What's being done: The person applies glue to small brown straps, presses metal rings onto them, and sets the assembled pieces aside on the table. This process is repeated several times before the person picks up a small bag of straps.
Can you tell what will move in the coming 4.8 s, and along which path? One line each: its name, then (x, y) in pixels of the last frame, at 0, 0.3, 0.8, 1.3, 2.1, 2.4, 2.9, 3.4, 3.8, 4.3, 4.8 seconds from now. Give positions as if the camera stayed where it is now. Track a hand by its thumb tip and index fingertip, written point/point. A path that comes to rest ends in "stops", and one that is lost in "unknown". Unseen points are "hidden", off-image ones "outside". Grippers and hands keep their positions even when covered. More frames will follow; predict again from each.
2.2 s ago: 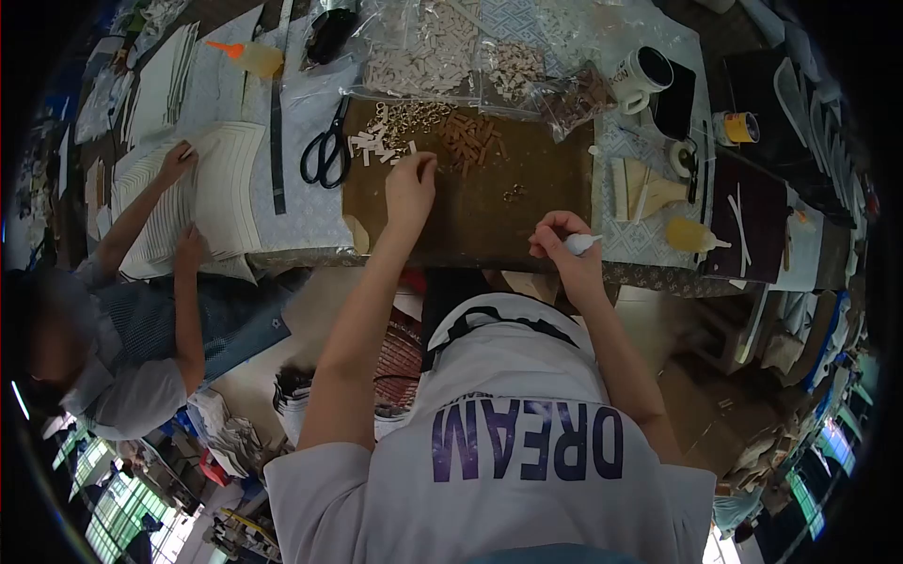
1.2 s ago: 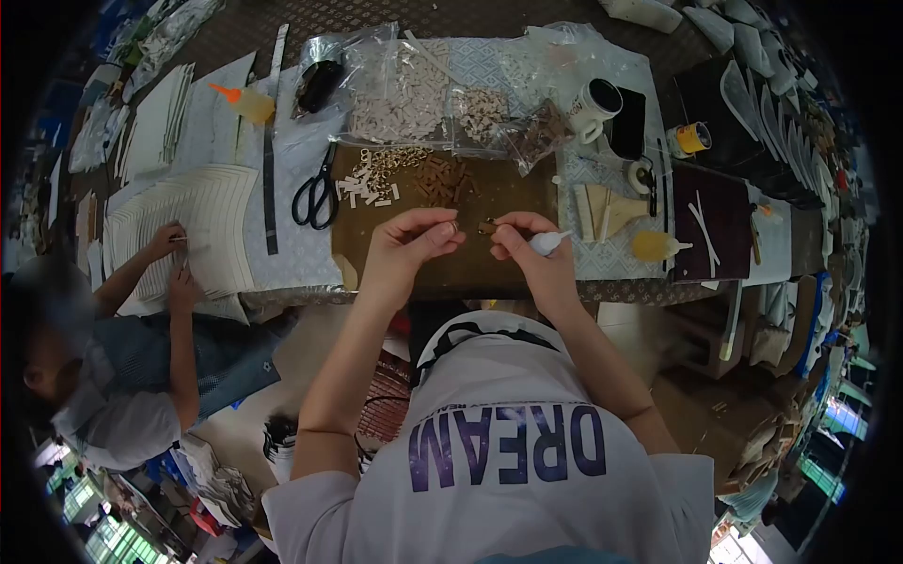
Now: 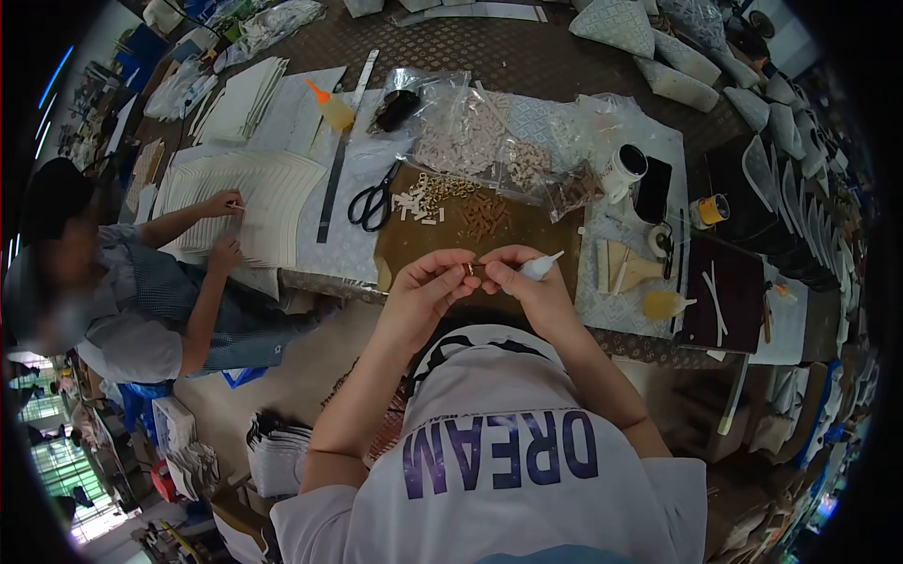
small white glue bottle: (538, 266) (535, 268) (543, 272) (541, 274) (535, 273) (513, 264) (499, 270) (510, 268) (540, 257) stops
small brown strap: (477, 269) (479, 269) (483, 271) (483, 274) (477, 272) (457, 261) (458, 265) (458, 267) (466, 271) (470, 270) (460, 279)
left hand: (456, 269)/(469, 256) (458, 271)/(473, 256) (459, 272)/(476, 260) (473, 280)/(481, 265) (465, 274)/(470, 262) (445, 263)/(450, 253) (446, 264)/(452, 255) (445, 265)/(452, 256) (458, 269)/(460, 260) (463, 268)/(463, 257) (457, 276)/(440, 272)
right hand: (494, 267)/(486, 262) (492, 268)/(485, 256) (497, 269)/(491, 262) (498, 272)/(493, 266) (495, 274)/(505, 256) (503, 281)/(510, 252) (503, 285)/(498, 254) (509, 282)/(506, 250) (533, 271)/(534, 244) (541, 272)/(543, 244) (518, 259)/(527, 250)

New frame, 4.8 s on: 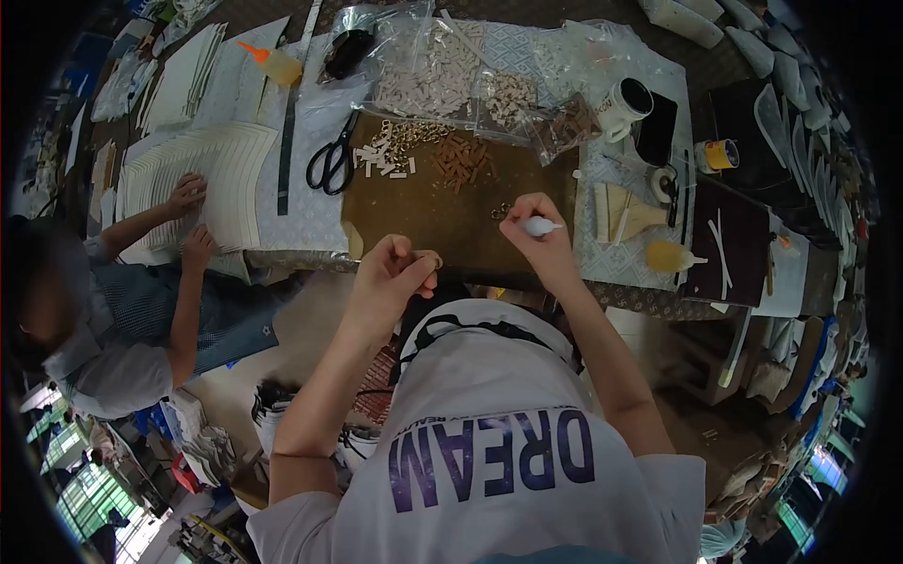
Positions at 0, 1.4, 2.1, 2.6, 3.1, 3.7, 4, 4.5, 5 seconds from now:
small white glue bottle: (538, 226) (485, 203) (571, 289) (636, 343) (645, 335) (615, 305) (621, 309) (615, 288) (602, 286)
small brown strap: (436, 262) (341, 279) (444, 237) (488, 221) hidden hidden hidden hidden hidden
small gold metal ring: (439, 262) (343, 277) (445, 236) (488, 221) hidden hidden hidden hidden hidden
small brown strap: hidden hidden hidden (606, 308) (613, 296) (579, 266) (586, 269) (580, 253) (561, 259)
left hand: (431, 259)/(410, 256) (341, 277)/(328, 283) (404, 280)/(407, 271) (490, 227)/(484, 213) (474, 199)/(473, 196) (510, 204)/(520, 192) (520, 209)/(522, 201) (505, 192)/(507, 183) (509, 196)/(511, 191)
right hand: (507, 224)/(518, 213) (444, 195)/(444, 188) (532, 267)/(532, 253) (611, 319)/(613, 310) (627, 306)/(623, 291) (592, 276)/(586, 268) (600, 280)/(594, 272) (590, 262)/(587, 252) (577, 263)/(576, 258)

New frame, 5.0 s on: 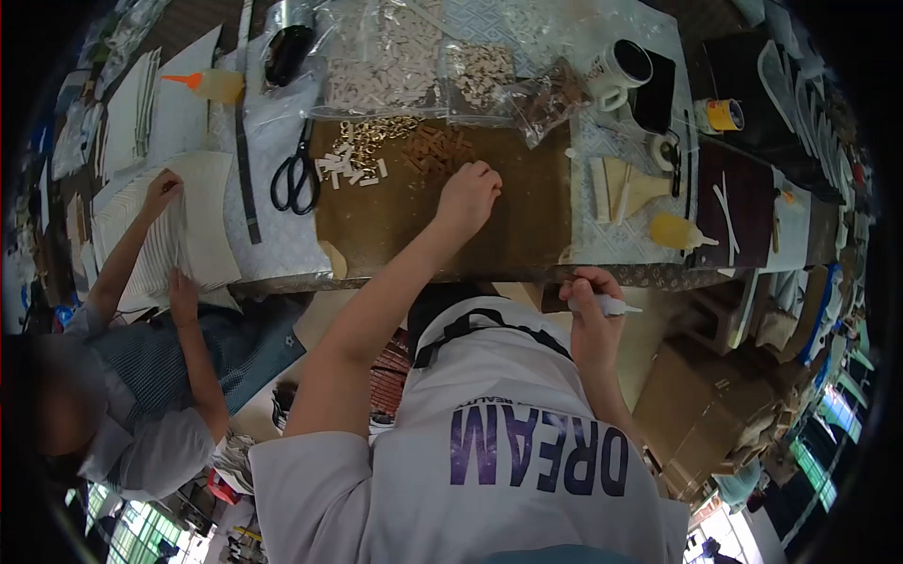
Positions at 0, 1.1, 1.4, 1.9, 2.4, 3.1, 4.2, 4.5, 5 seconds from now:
small white glue bottle: (610, 306) (572, 311) (564, 335) (565, 361) (562, 330) (529, 335) (584, 307) (596, 311) (498, 213)
small brown strap: (563, 278) (501, 292) (492, 331) (498, 348) (504, 330) (471, 335) (476, 340) (471, 338) (398, 294)
small gold metal ring: hidden (477, 299) (485, 336) (498, 351) (503, 333) (471, 336) (476, 341) (472, 339) (400, 295)
left hand: (496, 190)/(497, 185) (461, 305)/(473, 280) (467, 342)/(484, 319) (485, 354)/(488, 332) (491, 345)/(496, 320) (452, 340)/(456, 314) (463, 346)/(461, 322) (462, 341)/(457, 323) (393, 296)/(370, 311)
right hand: (581, 282)/(579, 274) (526, 299)/(517, 280) (514, 335)/(505, 314) (509, 363)/(514, 346) (513, 330)/(518, 313) (533, 346)/(531, 321) (575, 327)/(585, 287) (579, 326)/(597, 289) (467, 206)/(470, 198)

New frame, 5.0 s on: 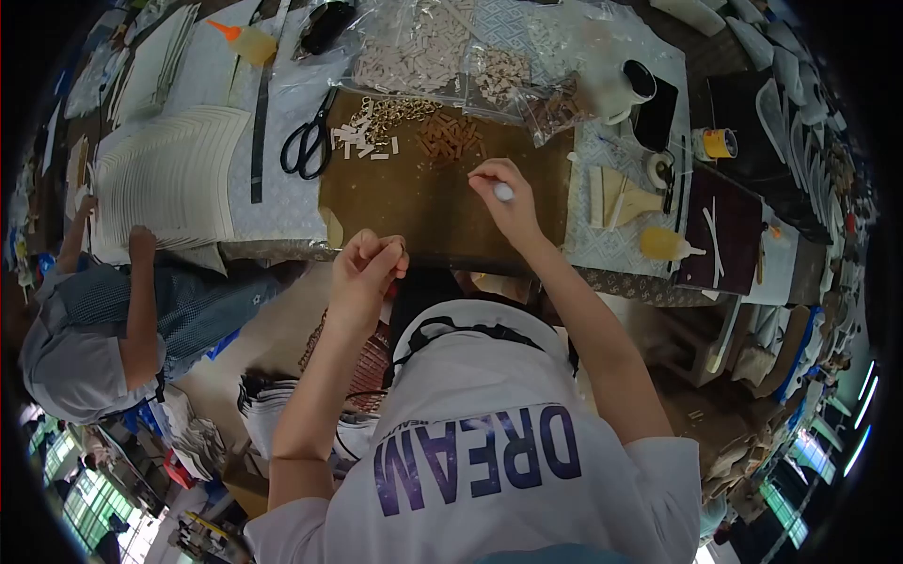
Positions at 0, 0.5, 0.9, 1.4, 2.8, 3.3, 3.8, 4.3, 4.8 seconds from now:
small white glue bottle: (504, 192) (456, 169) (452, 176) (545, 171) (504, 204) (495, 187) (506, 196) (521, 233) (535, 253)
small brown strap: (402, 244) (322, 232) (319, 244) hidden hidden hidden hidden hidden hidden
small gold metal ring: (404, 245) (324, 232) (321, 245) hidden hidden hidden hidden hidden hidden
small brown strap: hidden hidden hidden (511, 148) (458, 198) (433, 173) (431, 178) (437, 219) (457, 252)
small gold metal ring: hidden hidden hidden hidden hidden hidden (396, 189) (420, 221) (451, 256)
left hand: (396, 246)/(371, 258) (319, 236)/(297, 259) (314, 247)/(294, 271) (457, 200)/(449, 192) (373, 153)/(371, 148) (370, 137)/(366, 131) (383, 191)/(393, 174) (400, 227)/(412, 204) (430, 258)/(449, 235)
right hand: (475, 181)/(479, 175) (448, 165)/(443, 156) (447, 167)/(444, 161) (513, 154)/(510, 153) (462, 191)/(459, 187) (451, 171)/(450, 162) (452, 181)/(449, 171) (461, 224)/(456, 208) (473, 259)/(471, 241)

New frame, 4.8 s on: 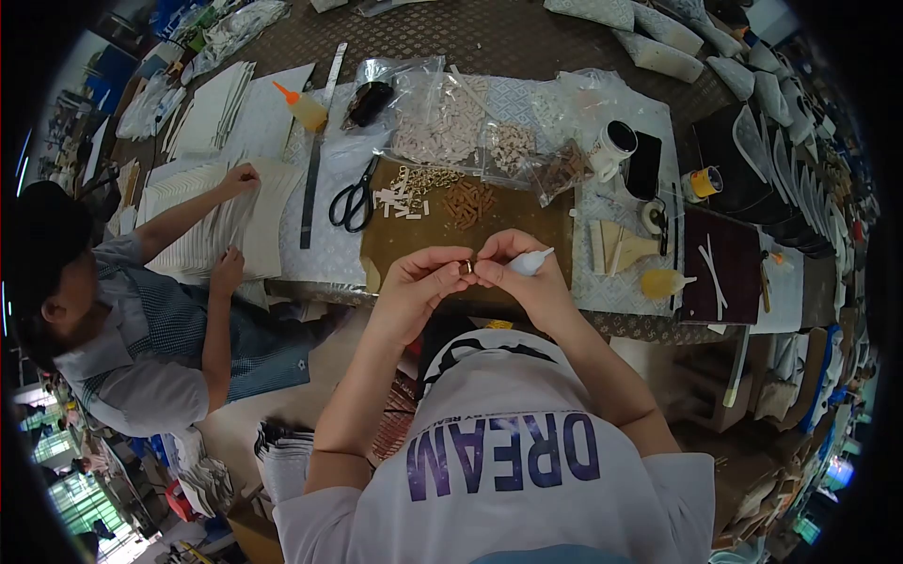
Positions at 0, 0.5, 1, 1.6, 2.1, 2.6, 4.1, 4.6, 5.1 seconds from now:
small white glue bottle: (528, 262) (524, 276) (498, 260) (481, 271) (478, 274) (479, 275) (497, 272) (497, 274) (519, 253)
small brown strap: (473, 264) (476, 272) (450, 266) (437, 272) (435, 273) (436, 275) (452, 271) stops
small gold metal ring: (468, 266) (475, 275) (450, 267) (439, 274) (435, 276) (436, 278) (452, 273) stops
left hand: (454, 267)/(467, 253) (469, 277)/(471, 261) (439, 268)/(442, 256) (425, 271)/(431, 259) (422, 275)/(429, 263) (423, 276)/(430, 265) (435, 269)/(442, 258) (438, 272)/(445, 261) (442, 278)/(442, 266)
right hand: (484, 267)/(483, 256) (486, 277)/(488, 272) (490, 281)/(498, 251) (484, 285)/(480, 254) (482, 287)/(476, 256) (484, 289)/(478, 258) (494, 289)/(490, 260) (495, 291)/(491, 260) (510, 271)/(514, 243)

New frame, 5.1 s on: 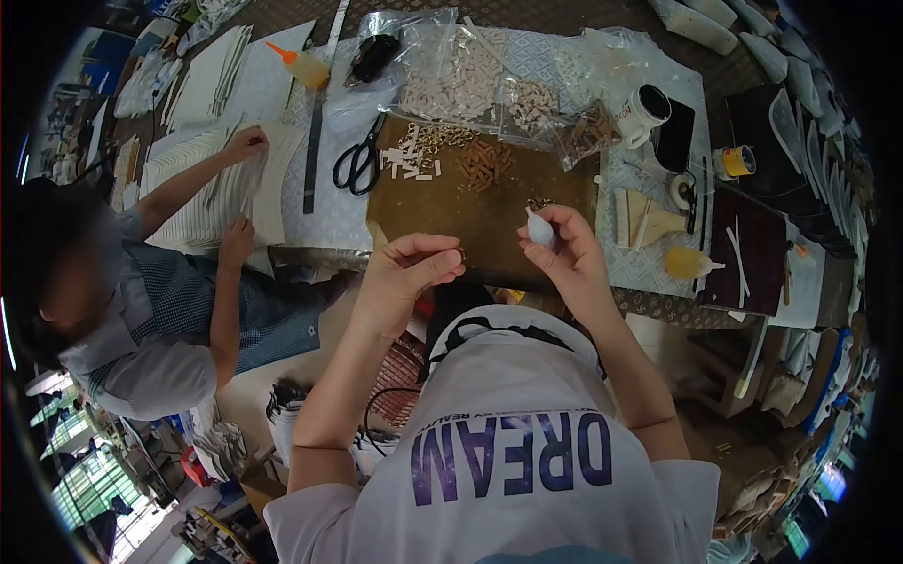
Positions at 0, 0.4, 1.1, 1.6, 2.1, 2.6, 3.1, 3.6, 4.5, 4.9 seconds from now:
small white glue bottle: (540, 230) (549, 229) (521, 199) (499, 186) (562, 172) (614, 275) (540, 227) (507, 225) (516, 258) (478, 230)
small brown strap: (461, 255) (459, 259) (421, 242) (375, 230) hidden hidden hidden hidden hidden hidden
small gold metal ring: (463, 257) (460, 261) (422, 242) (377, 231) hidden hidden hidden hidden hidden hidden
small brown strap: hidden hidden hidden hidden (522, 155) (566, 252) (488, 208) (443, 232) hidden hidden
left hand: (450, 257)/(451, 241) (450, 261)/(451, 246) (415, 241)/(397, 243) (373, 233)/(352, 244) (471, 230)/(464, 237) (428, 178)/(426, 173) (417, 160)/(411, 158) (416, 237)/(425, 219) (441, 277)/(449, 259) (393, 270)/(396, 250)
right hand: (529, 251)/(534, 218) (534, 247)/(544, 218) (500, 194)/(502, 187) (497, 183)/(485, 177) (528, 154)/(527, 144) (578, 256)/(579, 248) (499, 213)/(501, 205) (457, 233)/(453, 223) (467, 263)/(468, 259) (452, 248)/(458, 221)

